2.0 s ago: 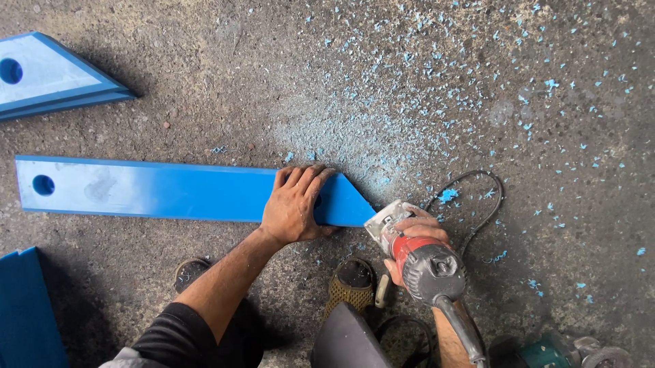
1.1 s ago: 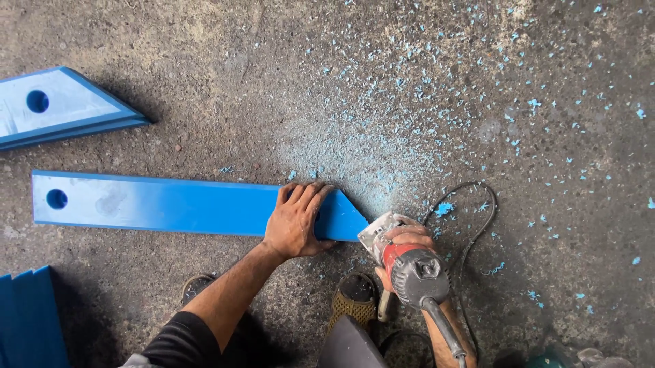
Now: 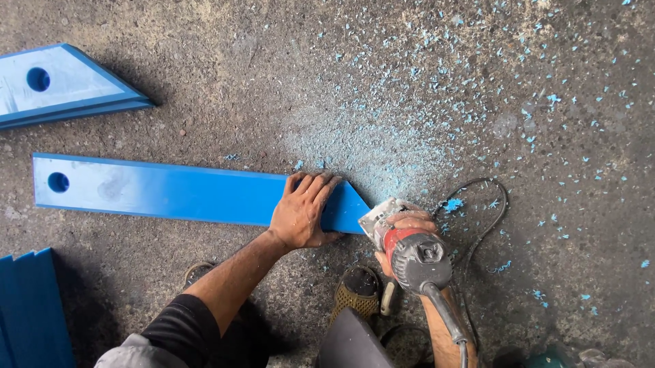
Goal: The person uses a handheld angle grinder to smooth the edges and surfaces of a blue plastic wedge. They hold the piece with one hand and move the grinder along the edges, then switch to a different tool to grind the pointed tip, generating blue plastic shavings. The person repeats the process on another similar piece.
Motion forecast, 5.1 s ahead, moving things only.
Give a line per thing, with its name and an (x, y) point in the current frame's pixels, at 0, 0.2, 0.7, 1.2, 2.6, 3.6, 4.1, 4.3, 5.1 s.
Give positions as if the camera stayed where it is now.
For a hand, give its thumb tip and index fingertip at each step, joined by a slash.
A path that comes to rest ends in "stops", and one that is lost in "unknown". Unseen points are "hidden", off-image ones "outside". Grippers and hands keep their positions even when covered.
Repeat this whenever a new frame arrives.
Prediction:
red and grey trim router: (407, 247) (405, 245) (467, 278) (430, 268) (409, 259) (405, 251) (403, 247) stops
left hand: (337, 239)/(337, 175) (337, 238)/(337, 175) (333, 241)/(333, 171) (312, 238)/(309, 171) stops
right hand: (373, 254)/(398, 228) (371, 253)/(391, 227) (421, 278)/(453, 252) (393, 268)/(421, 242) (378, 272)/(395, 239) unknown

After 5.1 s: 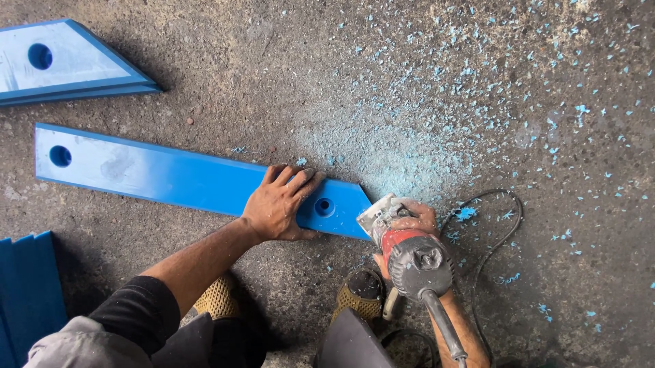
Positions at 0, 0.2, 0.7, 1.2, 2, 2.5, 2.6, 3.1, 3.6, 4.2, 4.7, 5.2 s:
red and grey trim router: (407, 249) (406, 248) (401, 241) (398, 232) (393, 220) (391, 211) (389, 209) (386, 205) (390, 201) (384, 201) (368, 200) (413, 233)
right hand: (376, 311)/(392, 288) (380, 293)/(396, 269) (390, 260)/(405, 234) (398, 253)/(413, 226) (400, 246)/(415, 219) (400, 244)/(414, 217) (399, 243)/(413, 216) (397, 243)/(411, 215) (396, 243)/(408, 214) (380, 237)/(393, 205) (343, 223)/(357, 180) (377, 250)/(393, 212)

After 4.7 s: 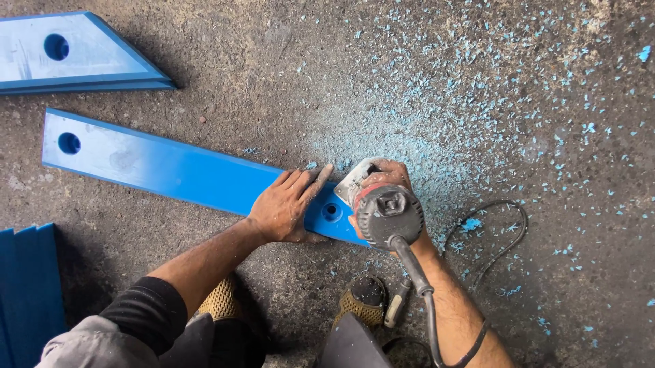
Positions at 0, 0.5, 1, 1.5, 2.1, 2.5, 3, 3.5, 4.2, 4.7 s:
long blue plastic wedge plank: (215, 181) (220, 178) (228, 175) (222, 166) (214, 163) (213, 160) (218, 158) (222, 159) (213, 160) (226, 161)
red and grey trim router: (381, 203) (426, 239) (436, 284) (411, 240) (396, 205) (382, 184) (449, 266) (425, 258) (389, 188) (395, 193)
left hand: (320, 246)/(328, 166) (319, 243)/(331, 173) (319, 240)/(330, 170) (315, 233)/(327, 167) (311, 231)/(324, 167) (312, 231)/(326, 164) (315, 232)/(329, 163) (312, 230)/(329, 162) (317, 227)/(327, 154) (319, 226)/(331, 152)
right hand: (355, 226)/(371, 184) (387, 255)/(406, 217) (400, 285)/(420, 263) (381, 250)/(403, 218) (367, 224)/(383, 188) (356, 211)/(369, 175) (410, 271)/(438, 241) (385, 262)/(407, 231) (357, 210)/(370, 173) (364, 215)/(374, 179)

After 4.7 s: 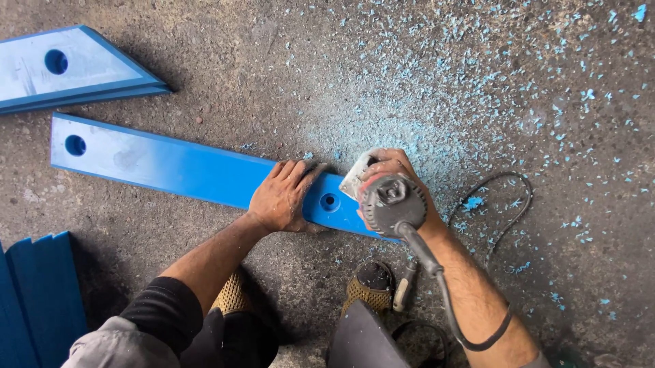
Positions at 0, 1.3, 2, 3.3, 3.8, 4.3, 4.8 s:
long blue plastic wedge plank: (217, 175) (275, 176) (275, 176) (204, 181) (235, 211) (235, 220) (233, 219)
red and grey trim router: (385, 194) (472, 328) (575, 288) stops
small hand deburring tool: (404, 288) (404, 288) (404, 288) (418, 271) (429, 255) (385, 195) (392, 211)
left hand: (316, 234)/(323, 160) (523, 339)/(546, 289) (440, 256)/(435, 231) (251, 206)/(244, 151) (287, 234)/(279, 177) (293, 237)/(280, 181) (293, 236)/(281, 180)
right hand: (358, 219)/(365, 182) (470, 337)/(474, 301) (586, 270)/(563, 256) (407, 272)/(428, 264) (434, 259)/(441, 243) (386, 204)/(393, 185) (393, 216)/(406, 211)

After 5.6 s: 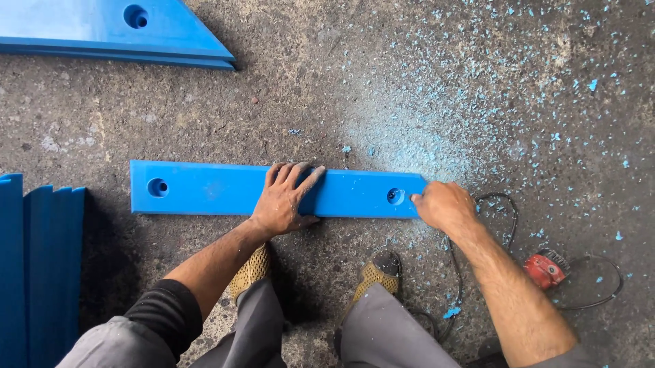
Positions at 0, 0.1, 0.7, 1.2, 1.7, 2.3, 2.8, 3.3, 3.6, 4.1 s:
long blue plastic wedge plank: (287, 191) (285, 193) (358, 169) (400, 175) (404, 174) (409, 173) (410, 174) (414, 175) (426, 158) (410, 168)
small hand deburring tool: (418, 199) (425, 206) (424, 219) (368, 184) (289, 169) hidden hidden (418, 259) (433, 257) (435, 275)
left hand: (314, 223)/(321, 166) (313, 225)/(320, 166) (342, 202)/(343, 153) (274, 205)/(269, 149) (283, 211)/(262, 147) (282, 211)/(262, 150) (281, 211)/(261, 150) (286, 185)/(291, 172) (308, 227)/(298, 216) (288, 203)/(312, 140)
right hand: (413, 199)/(426, 204) (424, 208)/(433, 212) (423, 222)/(421, 214) (374, 195)/(372, 177) (307, 175)/(309, 163) (296, 196)/(300, 197) (315, 187)/(324, 181) (413, 261)/(422, 246) (419, 252)/(427, 247) (415, 270)/(425, 267)

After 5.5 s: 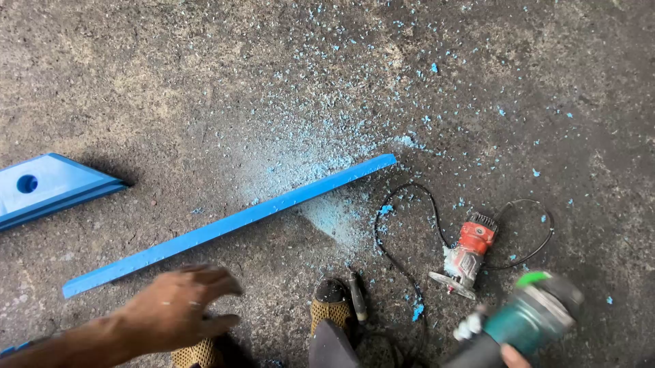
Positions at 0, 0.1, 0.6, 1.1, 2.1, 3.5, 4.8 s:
long blue plastic wedge plank: (241, 220) (241, 220) (241, 220) (241, 220) (231, 238) stops
teal angle grinder: (517, 327) (468, 300) (428, 250) (422, 258) (443, 186) (427, 197) (387, 206)
left hand: (239, 317)/(240, 285) (309, 332)/(305, 300) (394, 328)/(382, 285) (381, 326)/(381, 295) (199, 273)/(199, 247) (197, 270)/(195, 244) (203, 271)/(198, 244)
right hand: (480, 345)/(464, 311) (465, 322)/(446, 288) (420, 257)/(420, 236) (410, 254)/(420, 243) (427, 206)/(443, 188) (415, 211)/(432, 193) (381, 220)/(403, 193)

